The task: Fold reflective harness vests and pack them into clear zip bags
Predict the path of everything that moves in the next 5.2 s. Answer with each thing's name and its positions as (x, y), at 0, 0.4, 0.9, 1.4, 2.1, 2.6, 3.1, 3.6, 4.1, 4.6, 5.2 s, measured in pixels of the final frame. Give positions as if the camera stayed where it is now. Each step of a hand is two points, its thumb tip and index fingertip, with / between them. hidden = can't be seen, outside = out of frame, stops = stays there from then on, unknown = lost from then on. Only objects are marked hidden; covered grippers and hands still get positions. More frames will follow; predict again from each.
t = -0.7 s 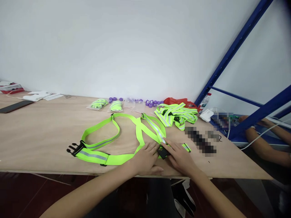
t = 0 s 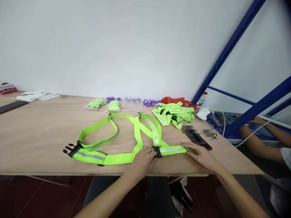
neon yellow reflective harness vest: (137, 130) (138, 130) (139, 128) (139, 129) (142, 128) (139, 135) (138, 129) (138, 130) (140, 143) (141, 134) (141, 142)
left hand: (156, 158)/(158, 156) (154, 158)/(157, 156) (155, 161)/(159, 159) (156, 161)/(160, 159) (157, 162)/(160, 154) (74, 140)/(66, 138) (73, 148)/(66, 155) (85, 144)/(78, 149) (101, 153)/(101, 154) (109, 164)/(112, 159) (109, 164)/(113, 161)
right hand: (185, 151)/(180, 145) (184, 154)/(181, 149) (153, 118)/(155, 118) (142, 109)/(144, 112) (148, 109)/(151, 108) (125, 123)/(124, 125) (107, 171)/(103, 164) (109, 173)/(107, 167) (116, 118)/(117, 115) (120, 111)/(120, 110) (118, 133)/(121, 129)

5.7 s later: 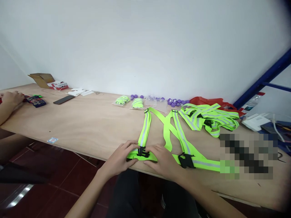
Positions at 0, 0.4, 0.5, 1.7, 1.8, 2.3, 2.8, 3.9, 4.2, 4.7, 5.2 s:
left hand: (136, 159)/(142, 149) (133, 158)/(139, 146) (131, 158)/(138, 148) (130, 159)/(138, 153) (130, 160)/(139, 152) (160, 162)/(165, 157) (160, 162)/(162, 152) (163, 160)/(163, 147) (164, 161)/(163, 148) (165, 163)/(166, 151) (149, 157)/(149, 145)
right hand: (145, 160)/(144, 153) (152, 156)/(149, 153) (154, 159)/(151, 155) (166, 162)/(161, 158) (166, 162)/(161, 158) (186, 166)/(183, 155) (186, 165)/(183, 158) (187, 165)/(186, 158) (188, 165)/(186, 156) (185, 166)/(184, 156) (213, 168)/(215, 160)

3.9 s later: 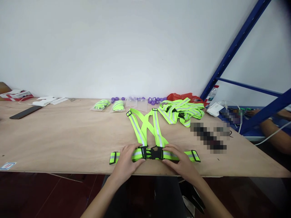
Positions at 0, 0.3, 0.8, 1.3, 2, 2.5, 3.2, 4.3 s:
left hand: (142, 158)/(142, 145) (144, 159)/(142, 146) (145, 160)/(145, 149) (127, 159)/(127, 147) (115, 161)/(116, 150) (116, 154)/(116, 144) (121, 159)/(123, 150) (111, 166)/(117, 153)
right hand: (164, 157)/(163, 151) (165, 158)/(163, 149) (163, 159)/(162, 150) (184, 155)/(185, 148) (194, 159)/(192, 150) (192, 155)/(191, 147) (191, 153)/(189, 142) (190, 162)/(186, 151)

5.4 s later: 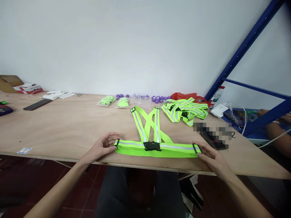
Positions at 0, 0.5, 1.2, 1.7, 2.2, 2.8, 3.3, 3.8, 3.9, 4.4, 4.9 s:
left hand: (117, 147)/(119, 135) (119, 149)/(123, 139) (115, 143)/(118, 136) (113, 151)/(120, 142) (112, 152)/(120, 148) (116, 160)/(123, 152) (156, 177)/(159, 155) (163, 174)/(160, 151) (163, 173)/(158, 150) (163, 171)/(157, 148) (161, 170)/(157, 149)
right hand: (196, 152)/(192, 143) (207, 145)/(200, 138) (188, 155)/(183, 145) (191, 159)/(186, 150) (193, 161)/(187, 151) (202, 167)/(185, 156) (183, 176)/(182, 157) (173, 147)/(169, 138) (161, 132)/(158, 127) (136, 111)/(136, 110) (139, 104)/(138, 102)

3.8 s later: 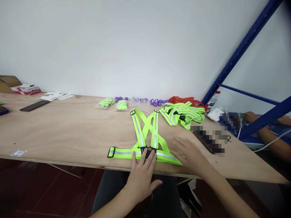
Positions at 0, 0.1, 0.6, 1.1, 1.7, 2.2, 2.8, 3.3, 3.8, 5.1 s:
left hand: (160, 178)/(158, 154) (160, 177)/(156, 153) (160, 175)/(155, 151) (158, 174)/(155, 152) (153, 165)/(155, 153) (155, 174)/(156, 154) (157, 176)/(156, 155) (157, 176)/(156, 154) (158, 176)/(157, 155) (112, 163)/(115, 153)
right hand: (171, 150)/(167, 141) (158, 135)/(156, 130) (135, 114)/(134, 113) (137, 107)/(136, 105) (140, 110)/(140, 109) (141, 113)/(141, 109) (147, 119)/(151, 115) (148, 117)/(154, 113) (147, 118)/(152, 112) (194, 169)/(190, 158)

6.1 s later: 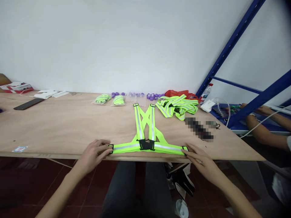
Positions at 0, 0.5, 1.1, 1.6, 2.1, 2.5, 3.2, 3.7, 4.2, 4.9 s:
left hand: (112, 149)/(113, 150) (114, 146)/(110, 150) (124, 150)/(125, 148) (120, 145)/(121, 136) (122, 145)/(123, 138) (118, 141)/(117, 153) (113, 134)/(117, 128) (121, 131)/(116, 125) (117, 133)/(126, 134) (166, 148)/(168, 139)
right hand: (187, 156)/(181, 151) (185, 150)/(186, 146) (180, 151)/(177, 148) (179, 146)/(177, 141) (146, 155)/(146, 141) (140, 158)/(135, 147) (143, 158)/(137, 148) (144, 158)/(138, 147) (144, 158)/(139, 147) (143, 163)/(142, 161)

